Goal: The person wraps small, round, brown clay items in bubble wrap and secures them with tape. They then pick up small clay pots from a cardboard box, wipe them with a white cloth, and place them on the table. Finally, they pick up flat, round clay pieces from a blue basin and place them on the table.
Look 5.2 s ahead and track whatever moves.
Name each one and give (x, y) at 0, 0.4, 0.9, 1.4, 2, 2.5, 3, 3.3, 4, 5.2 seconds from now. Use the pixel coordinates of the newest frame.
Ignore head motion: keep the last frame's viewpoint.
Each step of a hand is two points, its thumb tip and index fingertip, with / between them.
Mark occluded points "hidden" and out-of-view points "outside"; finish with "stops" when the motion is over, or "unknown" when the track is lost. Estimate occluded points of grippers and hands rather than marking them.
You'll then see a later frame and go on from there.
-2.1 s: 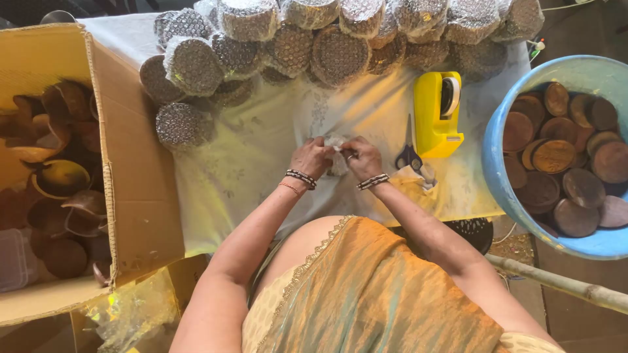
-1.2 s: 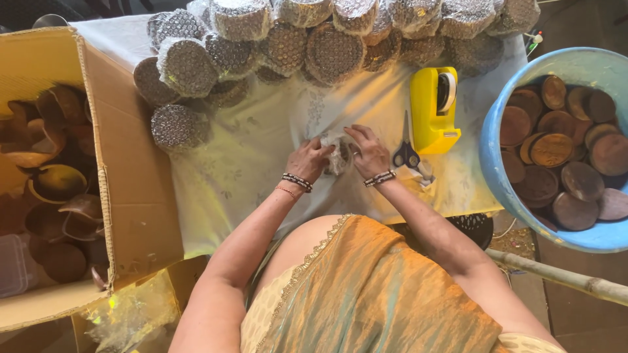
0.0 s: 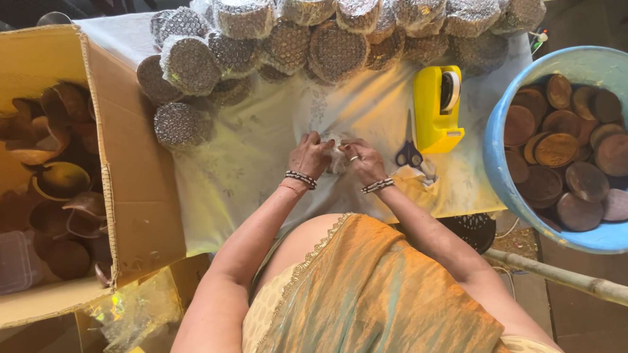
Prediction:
round brown clay disc: (336, 155) (335, 152) (336, 155) (335, 154) (337, 154) (339, 152) (327, 155) (327, 155) (317, 152) hidden
bubble wrap sheet: (336, 153) (337, 152) (336, 151) (335, 151) (339, 153) (341, 149) (322, 144) (321, 145) (318, 144) (304, 130)
blue-handled scissors: (408, 146) (408, 146) (408, 146) (408, 146) (408, 146) (409, 145) (406, 145) (401, 145) (388, 148) (370, 160)
left hand: (327, 159)/(334, 145) (327, 158)/(333, 145) (328, 158)/(335, 145) (326, 160)/(333, 141) (327, 158)/(335, 142) (325, 160)/(343, 147) (284, 131)/(280, 123) (313, 131)/(272, 116) (315, 169)/(307, 118) (350, 157)/(341, 135)
right hand: (346, 147)/(340, 148) (383, 150)/(379, 147) (342, 156)/(340, 144) (348, 164)/(339, 145) (387, 155)/(386, 152) (403, 158)/(410, 148) (404, 159)/(413, 146) (402, 155)/(403, 147) (387, 163)/(386, 153) (370, 176)/(371, 167)

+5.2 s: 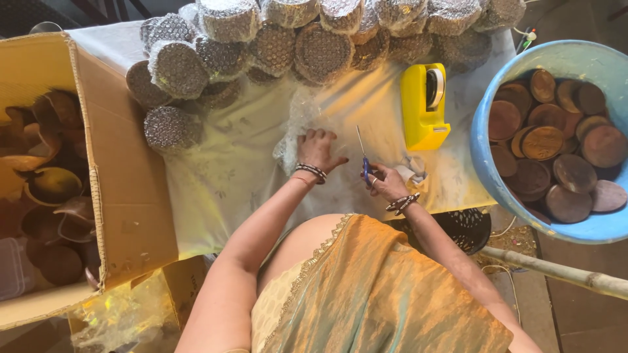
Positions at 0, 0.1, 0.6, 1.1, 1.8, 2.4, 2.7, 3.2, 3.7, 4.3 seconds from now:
round brown clay disc: hidden hidden (308, 143) (298, 155) (298, 155) (298, 155) (298, 155) (302, 153) (298, 151) (294, 152)
bubble wrap sheet: (298, 132) (298, 130) (301, 125) (286, 142) (290, 133) (300, 153) (304, 153) (304, 147) (300, 144) (305, 151)
blue-handled scissors: (365, 161) (366, 162) (367, 160) (371, 159) (356, 147) (362, 159) stops
left hand: (345, 158)/(335, 136) (334, 144)/(332, 143) (327, 151)/(331, 142) (232, 156)/(233, 153) (290, 146)/(288, 143) (323, 201)/(329, 186) (328, 210)/(336, 201) (314, 172)/(317, 157) (310, 178)/(308, 155) (343, 197)/(334, 201)
right hand: (365, 176)/(366, 167) (366, 177)/(366, 169) (367, 175)/(373, 162) (372, 174)/(382, 159) (364, 160)/(363, 144) (351, 181)/(353, 175) (356, 171)/(360, 170) (359, 170)/(356, 165) (357, 150)/(358, 148) (365, 173)/(360, 174)

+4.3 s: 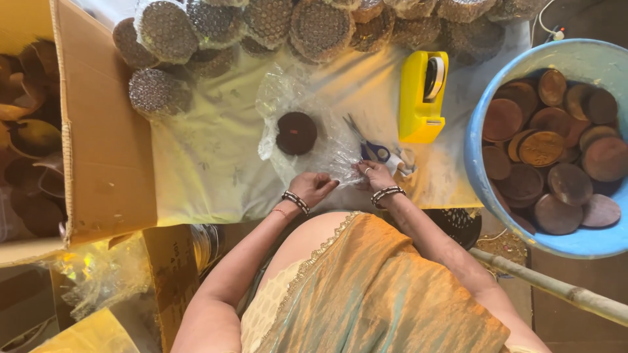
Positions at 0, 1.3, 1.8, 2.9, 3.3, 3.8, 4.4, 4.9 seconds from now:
bubble wrap sheet: (302, 132) (296, 133) (291, 132) (287, 120) (283, 122) (284, 129) (285, 131) (289, 135)
blue-handled scissors: (365, 144) (365, 144) (365, 144) (364, 146) (345, 149) (355, 150) (354, 171) (366, 169)
left hand: (335, 184)/(326, 187) (330, 176)/(326, 165) (327, 163)/(323, 155) (293, 140)/(286, 141) (292, 137)/(290, 134) (323, 162)/(320, 156) (338, 179)/(343, 174) (347, 184)/(341, 154)
right hand: (361, 162)/(356, 163) (343, 165)/(344, 160) (357, 147)/(349, 150) (374, 160)/(365, 150) (355, 168)/(351, 145) (357, 166)/(355, 159) (352, 185)/(354, 183) (362, 181)/(372, 180)

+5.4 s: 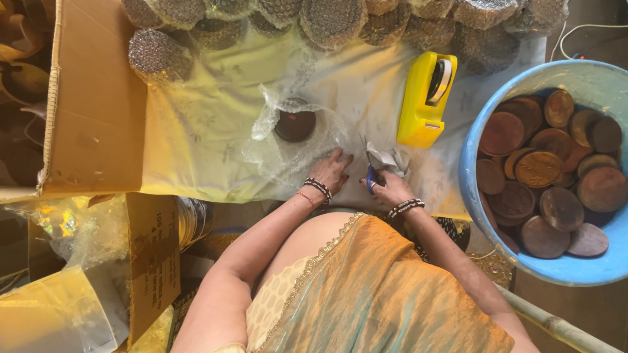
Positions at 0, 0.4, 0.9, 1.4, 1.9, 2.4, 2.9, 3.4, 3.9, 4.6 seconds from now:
round brown clay disc: (294, 120) (294, 120) (294, 120) (294, 120) (294, 120) (294, 120) (312, 121) (311, 125) (316, 128) (319, 128)
bubble wrap sheet: (296, 127) (296, 129) (291, 115) (293, 115) (299, 117) (309, 110) (321, 103) (324, 107) (321, 107) (324, 116)
blue-handled scissors: (370, 168) (373, 158) (373, 163) (382, 167) (394, 172) stops
left hand: (345, 179)/(352, 158) (341, 166)/(342, 164) (313, 144)/(311, 146) (324, 165)/(330, 158) (330, 180)/(340, 175) (322, 144)/(330, 140) (299, 103)/(304, 83) (300, 157)/(307, 116) (286, 104)/(286, 103) (322, 142)/(332, 131)
right hand: (362, 182)/(373, 179) (365, 174)/(377, 163) (376, 180)/(386, 169) (347, 164)/(345, 133) (333, 152)/(338, 153) (350, 132)/(347, 139) (325, 150)/(317, 132) (325, 149)/(321, 131) (327, 152)/(319, 131) (343, 142)/(333, 137)

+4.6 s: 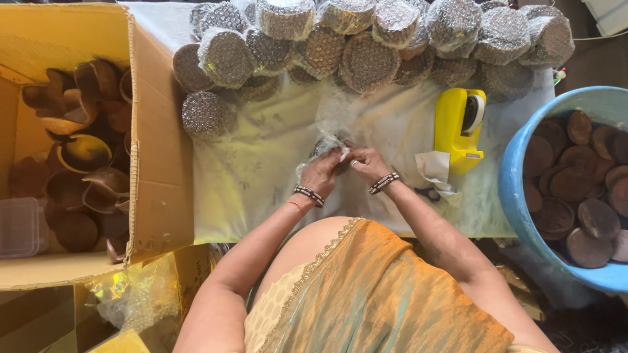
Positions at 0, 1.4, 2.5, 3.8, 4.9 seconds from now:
left hand: (335, 166)/(342, 155) (347, 143)/(350, 135) (337, 152)/(344, 144) (333, 168)/(338, 164) (336, 167)/(317, 139)
right hand: (353, 163)/(344, 160) (349, 178)/(340, 165) (345, 180)/(343, 155) (349, 154)/(348, 151) (344, 158)/(349, 138)

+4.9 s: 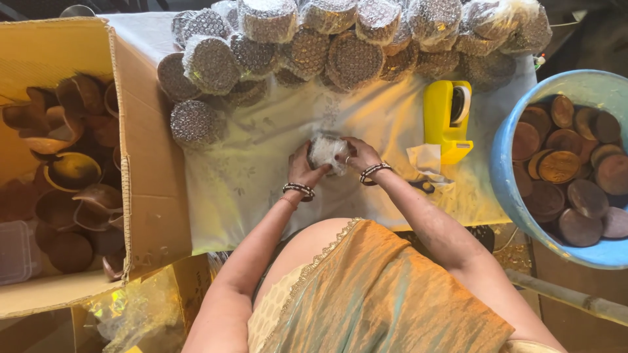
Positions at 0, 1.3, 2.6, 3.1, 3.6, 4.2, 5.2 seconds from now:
strip of clear tape: hidden hidden hidden hidden (463, 131) (471, 151) (427, 147)
left hand: (329, 168)/(308, 140) (325, 149)/(325, 134) (326, 175)/(328, 133) (325, 173)/(329, 141) (328, 174)/(337, 143) stops
right hand: (336, 158)/(341, 138) (328, 169)/(334, 141) (339, 161)/(335, 139) (400, 141)/(394, 133) (463, 134)/(466, 141) (477, 150)/(473, 159) (427, 151)/(427, 140)

